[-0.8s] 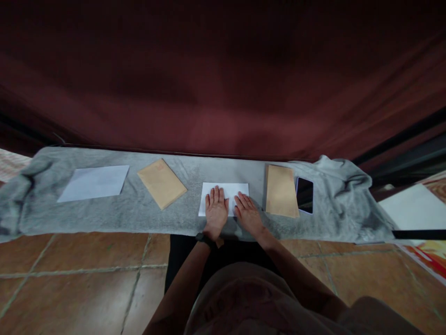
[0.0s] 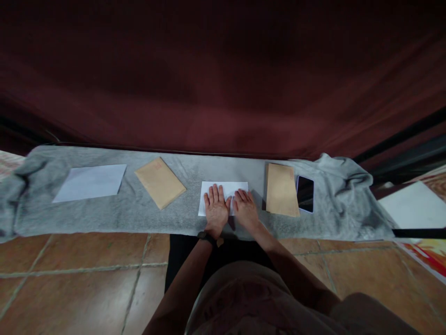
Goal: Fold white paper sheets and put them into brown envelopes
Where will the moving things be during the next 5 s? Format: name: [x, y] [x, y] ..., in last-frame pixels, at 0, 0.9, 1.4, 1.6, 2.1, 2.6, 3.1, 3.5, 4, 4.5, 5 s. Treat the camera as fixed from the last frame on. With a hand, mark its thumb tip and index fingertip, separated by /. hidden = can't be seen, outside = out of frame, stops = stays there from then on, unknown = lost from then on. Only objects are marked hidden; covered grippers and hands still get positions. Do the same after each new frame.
left hand: [227, 199]/[220, 187] [209, 200]/[202, 188] [234, 214]/[234, 200] [230, 216]/[231, 201] [215, 212]/[212, 198] [226, 215]/[225, 200] [209, 215]/[206, 201] [235, 209]/[235, 195] [216, 193]/[209, 181] [212, 201]/[206, 187] [223, 213]/[223, 199]
right hand: [233, 201]/[232, 193] [232, 200]/[236, 187] [236, 202]/[239, 188] [227, 199]/[229, 188] [229, 205]/[232, 191] [233, 211]/[234, 197] [237, 228]/[238, 211] [240, 230]/[241, 212] [240, 230]/[241, 212] [240, 230]/[241, 212] [229, 220]/[229, 206]

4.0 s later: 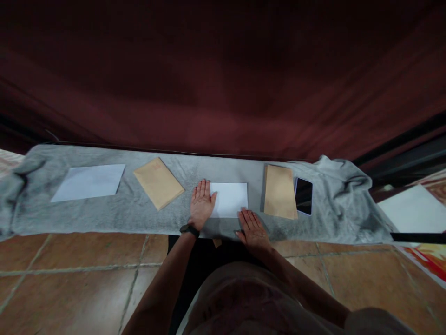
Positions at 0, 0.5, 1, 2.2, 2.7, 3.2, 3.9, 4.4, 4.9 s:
white paper sheet: [224, 200] [224, 199] [224, 200] [224, 201] [223, 200] [223, 199] [223, 200] [222, 197] [208, 182]
left hand: [215, 194]/[208, 182] [211, 202]/[205, 188] [221, 215]/[222, 201] [218, 231]/[217, 214] [207, 226]/[204, 212] [224, 220]/[225, 210] [223, 219]/[231, 211] [218, 211]/[227, 202] [205, 195]/[201, 196]
right hand: [238, 232]/[239, 214] [238, 232]/[240, 213] [227, 221]/[228, 207] [230, 232]/[230, 216] [241, 231]/[243, 215] [240, 221]/[237, 210] [235, 218]/[231, 210] [242, 208]/[237, 207] [245, 195]/[238, 193]

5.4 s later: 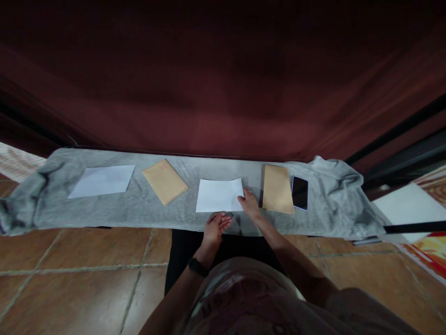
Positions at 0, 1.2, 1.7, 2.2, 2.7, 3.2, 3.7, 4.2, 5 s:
left hand: [223, 211]/[224, 215] [213, 194]/[205, 183] [220, 198]/[214, 186] [218, 206]/[213, 192] [219, 207]/[214, 194] [216, 210]/[210, 195] [209, 209]/[204, 197] [212, 202]/[209, 192] [218, 195]/[213, 184]
right hand: [240, 196]/[238, 191] [225, 196]/[230, 184] [233, 196]/[239, 184] [234, 195]/[240, 184] [218, 217]/[220, 202] [232, 221]/[233, 206] [242, 220]/[243, 206] [224, 202]/[223, 191] [223, 194]/[223, 184]

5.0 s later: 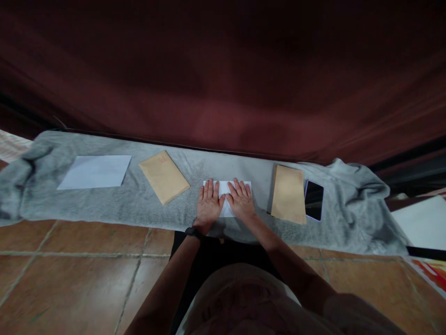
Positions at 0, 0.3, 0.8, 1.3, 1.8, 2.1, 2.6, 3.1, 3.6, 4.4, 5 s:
white paper sheet: [226, 198] [226, 198] [226, 199] [226, 199] [227, 198] [228, 199] [227, 198] [227, 199] [226, 197] [231, 198] [233, 210]
left hand: [223, 196]/[217, 183] [219, 195]/[209, 182] [228, 198]/[224, 185] [234, 206]/[231, 190] [227, 209]/[223, 193] [225, 209]/[223, 193] [220, 208]/[212, 192] [210, 208]/[202, 195] [208, 201]/[206, 196] [221, 222]/[228, 215] [210, 228]/[221, 222]
right hand: [228, 196]/[228, 184] [231, 194]/[237, 182] [236, 195]/[243, 182] [236, 195]/[244, 182] [237, 195]/[244, 183] [225, 200]/[228, 188] [233, 203]/[238, 189] [241, 205]/[248, 192] [241, 205]/[248, 192] [240, 215]/[233, 201] [255, 228]/[237, 220]

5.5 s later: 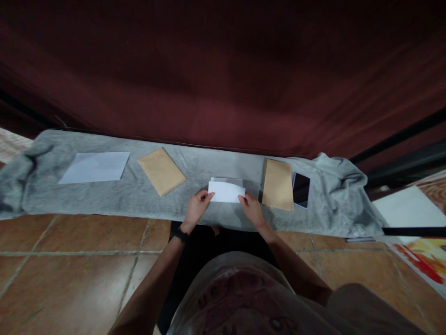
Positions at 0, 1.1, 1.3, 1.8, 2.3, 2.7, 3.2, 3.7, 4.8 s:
left hand: [213, 195]/[211, 200] [209, 194]/[210, 197] [209, 194]/[209, 196] [210, 194]/[209, 197] [210, 193]/[210, 197] [210, 194]/[209, 197] [208, 195]/[207, 194] [223, 196]/[222, 185] [224, 199]/[223, 185]
right hand: [240, 197]/[239, 202] [239, 191]/[241, 196] [239, 191]/[241, 195] [240, 190]/[242, 194] [237, 191]/[234, 184] [238, 193]/[232, 186] [233, 194]/[231, 186] [233, 194]/[231, 186] [223, 193]/[222, 184]

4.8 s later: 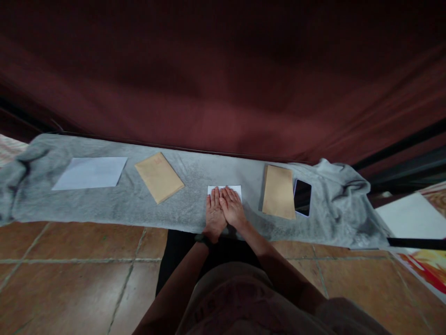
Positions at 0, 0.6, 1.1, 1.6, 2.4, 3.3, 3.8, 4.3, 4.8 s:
left hand: [223, 206]/[223, 192] [204, 204]/[206, 197] [208, 205]/[207, 207] [210, 205]/[208, 207] [210, 208]/[210, 213] [230, 199]/[223, 188] [222, 202]/[216, 188] [228, 216]/[227, 202] [223, 221]/[215, 206]
right hand: [223, 200]/[222, 191] [225, 203]/[226, 190] [225, 202]/[226, 190] [224, 201]/[226, 190] [224, 202]/[227, 190] [228, 203]/[226, 190] [232, 204]/[232, 192] [231, 205]/[233, 192] [237, 205]/[237, 192]

